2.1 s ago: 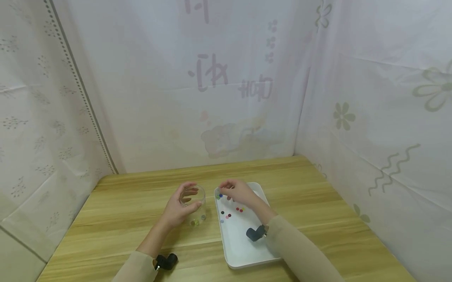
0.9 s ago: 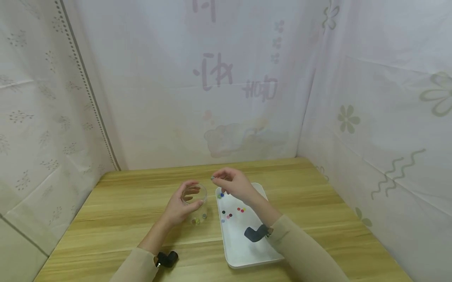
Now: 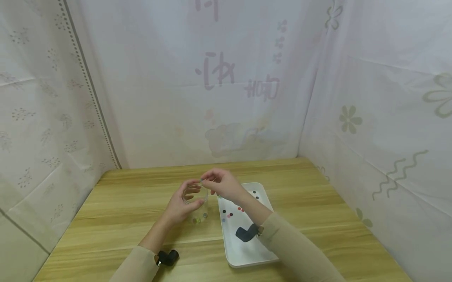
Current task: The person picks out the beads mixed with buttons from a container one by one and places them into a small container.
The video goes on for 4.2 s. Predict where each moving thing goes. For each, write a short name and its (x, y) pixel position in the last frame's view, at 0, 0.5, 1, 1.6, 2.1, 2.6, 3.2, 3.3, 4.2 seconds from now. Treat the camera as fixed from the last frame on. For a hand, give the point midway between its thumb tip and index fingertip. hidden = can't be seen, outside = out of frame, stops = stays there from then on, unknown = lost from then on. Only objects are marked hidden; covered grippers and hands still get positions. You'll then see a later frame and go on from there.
right hand: (209, 183) (205, 187) (203, 186) (211, 179) (223, 178) (230, 179) (229, 189) (229, 190) (229, 198)

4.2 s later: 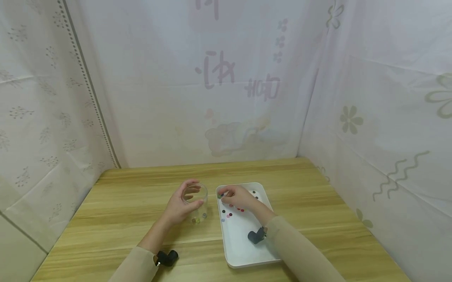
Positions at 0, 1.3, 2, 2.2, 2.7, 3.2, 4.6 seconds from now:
pale blue-green bead: (219, 196) (220, 199) (220, 200) (220, 197) (220, 191) (220, 186) (208, 183)
right hand: (228, 198) (228, 204) (228, 202) (228, 200) (229, 194) (230, 188) (216, 186)

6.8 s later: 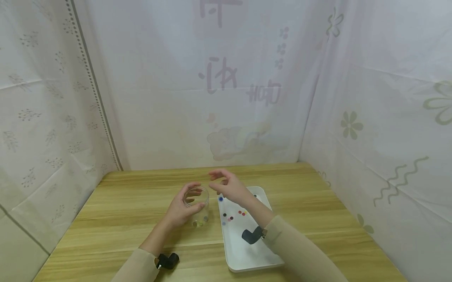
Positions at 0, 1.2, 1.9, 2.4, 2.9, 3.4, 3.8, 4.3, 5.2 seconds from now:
right hand: (216, 179) (234, 184) (231, 194) (229, 198) stops

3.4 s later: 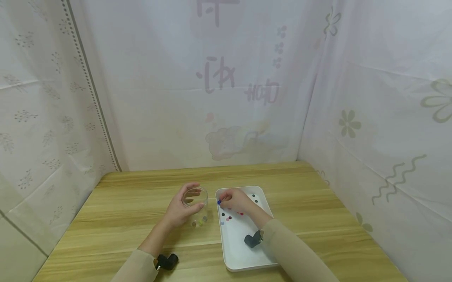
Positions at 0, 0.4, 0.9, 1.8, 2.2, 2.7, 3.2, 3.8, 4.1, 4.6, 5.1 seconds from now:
dark blue bead: (219, 202) (219, 202) (220, 201) (221, 199) (222, 194) (223, 185) (222, 181) (217, 179) (211, 182) (204, 186) (199, 188)
right hand: (228, 204) (228, 204) (228, 203) (229, 202) (230, 195) (231, 187) (229, 184) (225, 182) (219, 184) (211, 187) (207, 189)

